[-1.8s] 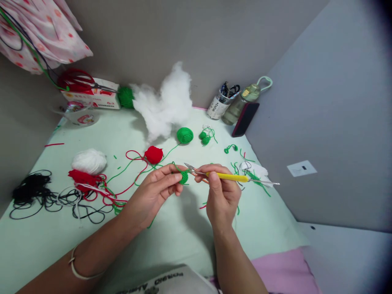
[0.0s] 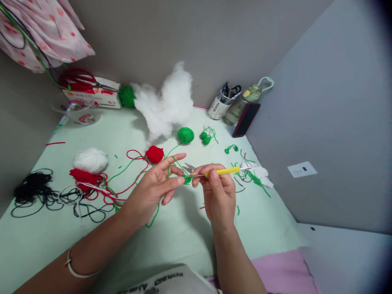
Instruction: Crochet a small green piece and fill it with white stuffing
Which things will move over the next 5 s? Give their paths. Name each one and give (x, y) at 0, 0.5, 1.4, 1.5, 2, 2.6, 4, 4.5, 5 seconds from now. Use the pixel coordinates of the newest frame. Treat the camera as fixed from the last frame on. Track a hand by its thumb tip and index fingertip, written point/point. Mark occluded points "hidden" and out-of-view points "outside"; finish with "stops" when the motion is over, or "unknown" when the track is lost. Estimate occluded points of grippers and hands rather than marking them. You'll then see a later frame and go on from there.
yellow-handled crochet hook: (224, 171) (205, 213) (219, 178) (219, 180) (219, 176) (226, 191) (232, 178) (226, 174) (232, 182)
small green crochet piece: (187, 179) (185, 179) (187, 178) (188, 178) (187, 180) (185, 177) (181, 173) (185, 178) (183, 176)
left hand: (188, 175)/(186, 156) (189, 179)/(181, 153) (188, 174)/(188, 160) (189, 175)/(189, 161) (187, 174)/(189, 161) (187, 175)/(186, 160) (184, 173)/(190, 164) stops
right hand: (212, 169)/(201, 174) (192, 187)/(180, 182) (204, 173)/(195, 174) (200, 175)/(192, 173) (204, 172)/(195, 173) (204, 184)/(193, 180) (209, 175)/(201, 172) (211, 174)/(200, 175) (209, 177)/(200, 174)

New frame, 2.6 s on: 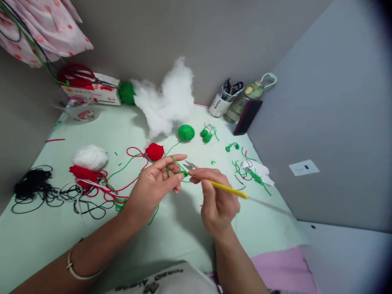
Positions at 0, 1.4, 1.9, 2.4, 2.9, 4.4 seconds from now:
yellow-handled crochet hook: (227, 189) (233, 175) (227, 171) (233, 179) (230, 172) (204, 202)
right hand: (204, 181)/(193, 177) (210, 172)/(201, 170) (211, 171)/(201, 172) (210, 174)/(200, 171) (214, 169)/(205, 168) (195, 180)/(186, 174)

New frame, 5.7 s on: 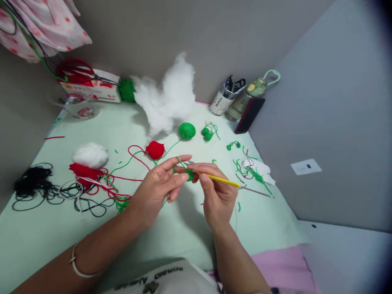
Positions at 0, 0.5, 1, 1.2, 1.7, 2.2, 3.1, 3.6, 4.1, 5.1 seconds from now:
yellow-handled crochet hook: (220, 180) (219, 177) (222, 197) (203, 207) (229, 172) (231, 180) (212, 209) (222, 192) (207, 201) (234, 184)
left hand: (192, 172)/(192, 158) (190, 171)/(192, 159) (187, 172)/(186, 157) (190, 172)/(191, 160) (186, 169)/(190, 157) (186, 169)/(191, 161) (188, 172)/(184, 154) (188, 170)/(191, 159) (190, 171)/(194, 164) (189, 171)/(190, 159)
right hand: (201, 174)/(192, 171) (204, 170)/(196, 169) (197, 184)/(189, 176) (195, 182)/(186, 175) (214, 168)/(204, 170) (208, 173)/(199, 169) (195, 186)/(186, 179) (202, 179)/(193, 173) (197, 179)/(189, 172) (211, 178)/(200, 175)

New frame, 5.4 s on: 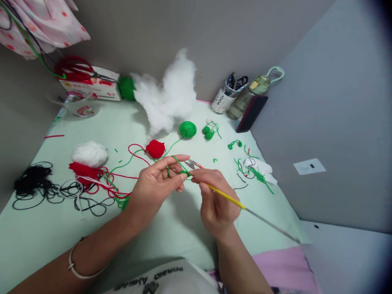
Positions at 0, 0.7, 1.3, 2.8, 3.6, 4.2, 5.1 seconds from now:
yellow-handled crochet hook: (227, 197) (209, 200) (225, 169) (225, 171) (234, 191) (233, 173) (229, 180)
right hand: (201, 183)/(190, 178) (195, 178)/(186, 172) (212, 168)/(201, 168) (211, 168)/(200, 169) (209, 179)/(199, 174) (217, 169)/(206, 170) (204, 178)/(193, 176)

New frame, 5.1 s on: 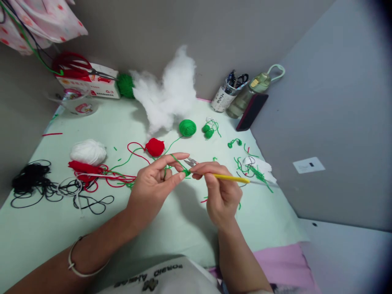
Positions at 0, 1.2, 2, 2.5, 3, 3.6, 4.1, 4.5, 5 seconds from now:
yellow-handled crochet hook: (229, 178) (220, 175) (198, 220) (196, 214) (210, 208) (212, 201) (233, 175) (221, 180) (221, 175)
right hand: (204, 176)/(193, 174) (204, 168)/(196, 168) (189, 186)/(180, 180) (189, 182)/(178, 176) (194, 179)/(183, 176) (194, 179)/(185, 173) (214, 172)/(204, 170) (201, 172)/(192, 171) (204, 169)/(195, 168)

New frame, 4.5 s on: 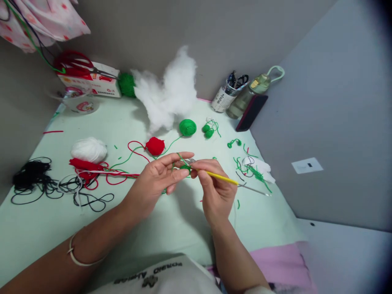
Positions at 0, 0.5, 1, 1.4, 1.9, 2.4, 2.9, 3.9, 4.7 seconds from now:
yellow-handled crochet hook: (220, 178) (220, 174) (221, 172) (222, 171) (227, 163) (232, 167) (234, 170) (222, 194) (229, 163)
small green crochet piece: (186, 169) (187, 171) (184, 169) (187, 172) (187, 172) (188, 172) (187, 172) (192, 175) (187, 170)
left hand: (189, 168)/(192, 154) (191, 170)/(193, 155) (187, 164)/(186, 148) (188, 167)/(191, 153) (189, 169)/(194, 158) (191, 169)/(191, 169) (190, 168)/(189, 170) (195, 172)/(195, 156) (188, 168)/(190, 155)
right hand: (201, 170)/(192, 169) (204, 168)/(195, 166) (201, 169)/(192, 166) (206, 166)/(198, 164) (215, 161)/(205, 164) (217, 162)/(207, 161) (218, 165)/(208, 165) (198, 176)/(192, 168) (217, 162)/(206, 165)

